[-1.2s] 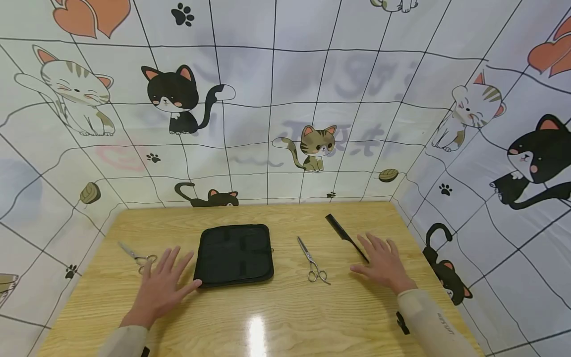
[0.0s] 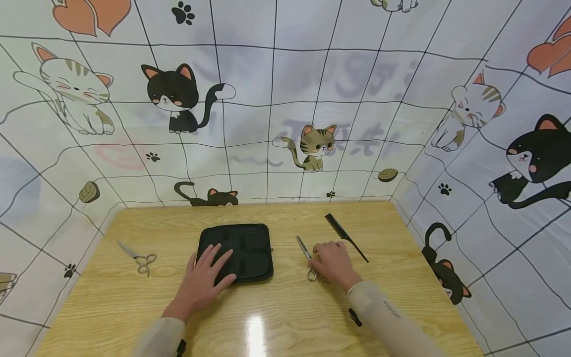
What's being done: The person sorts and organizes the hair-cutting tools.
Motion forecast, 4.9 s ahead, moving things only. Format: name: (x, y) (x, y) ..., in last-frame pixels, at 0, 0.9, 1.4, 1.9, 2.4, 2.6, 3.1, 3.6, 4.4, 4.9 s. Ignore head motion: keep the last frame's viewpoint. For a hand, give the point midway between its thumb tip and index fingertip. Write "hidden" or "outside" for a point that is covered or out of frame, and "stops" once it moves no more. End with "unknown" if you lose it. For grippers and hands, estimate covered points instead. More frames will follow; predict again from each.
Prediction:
silver thinning scissors: (310, 259) (308, 258) (307, 257) (302, 255) (295, 250) (293, 248) (289, 246) (287, 244) (285, 243) (276, 244)
left hand: (236, 264) (254, 265) (260, 266) (265, 267) (274, 265) (278, 264) (284, 262) (287, 262) (285, 260) (277, 259)
right hand: (315, 259) (312, 263) (313, 266) (309, 263) (302, 257) (298, 255) (291, 249) (289, 248) (286, 247) (282, 244)

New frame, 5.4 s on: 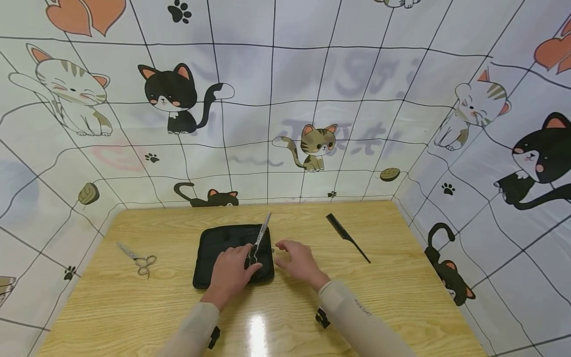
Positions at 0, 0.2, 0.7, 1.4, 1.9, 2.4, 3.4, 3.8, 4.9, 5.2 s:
silver thinning scissors: (259, 241) (247, 240) (223, 242) (205, 245) (200, 247) (203, 247) (204, 247) (204, 248) (216, 243) (219, 242)
left hand: (259, 256) (248, 254) (225, 253) (205, 257) (197, 260) (195, 261) (196, 256) (200, 255) (207, 248) (209, 246)
right hand: (279, 252) (275, 254) (264, 261) (262, 266) (264, 266) unknown

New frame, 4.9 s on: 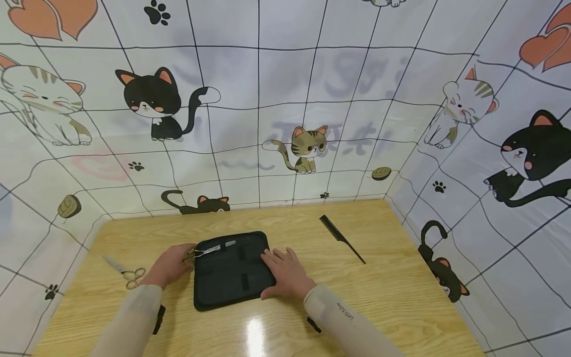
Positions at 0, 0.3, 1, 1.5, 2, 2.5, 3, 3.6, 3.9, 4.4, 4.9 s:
silver thinning scissors: (207, 251) (210, 249) (212, 249) (216, 248) (222, 246) (224, 246) (226, 245) (228, 245) stops
left hand: (198, 257) (200, 254) (203, 254) (204, 254) (211, 250) stops

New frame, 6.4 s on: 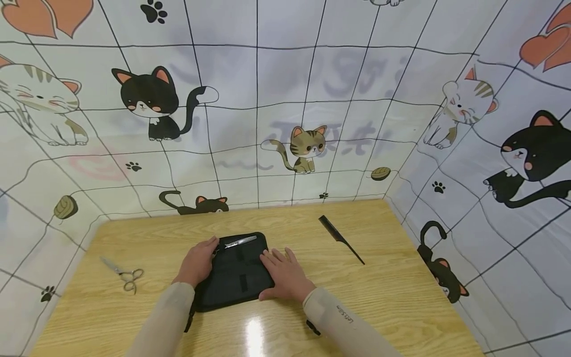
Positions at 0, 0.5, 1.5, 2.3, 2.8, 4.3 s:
silver pointed cutting scissors: (120, 274) (120, 274) (120, 274) (119, 273) (121, 275) (133, 279)
left hand: (219, 247) (214, 248) (174, 258) (132, 278) (130, 279) (139, 281)

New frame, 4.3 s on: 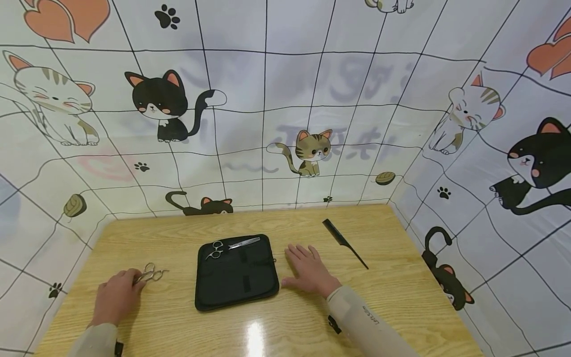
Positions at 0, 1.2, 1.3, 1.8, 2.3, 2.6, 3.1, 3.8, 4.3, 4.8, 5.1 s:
silver pointed cutting scissors: (139, 278) (154, 274) (154, 274) (158, 272) (167, 269) (181, 265) (205, 260) (234, 263) (250, 263) (257, 263) (260, 263)
left hand: (145, 280) (158, 281) (159, 281) (162, 276) (172, 271) (185, 267) (209, 264) (239, 266) (254, 265) (261, 265) (264, 265)
right hand: (287, 265) (279, 272) (276, 274) (272, 277) (271, 278) (271, 279) (273, 271) (274, 262) stops

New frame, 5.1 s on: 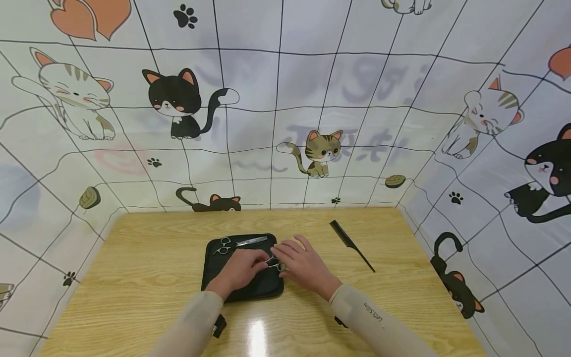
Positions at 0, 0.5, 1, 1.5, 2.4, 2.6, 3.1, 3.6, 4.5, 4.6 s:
silver pointed cutting scissors: (268, 262) (271, 262) (269, 264) (270, 260) (276, 256) stops
left hand: (271, 263) (275, 265) (275, 266) (268, 262) (220, 266) (212, 270) (212, 284) stops
right hand: (279, 263) (280, 265) (283, 267) (287, 264) (293, 262) stops

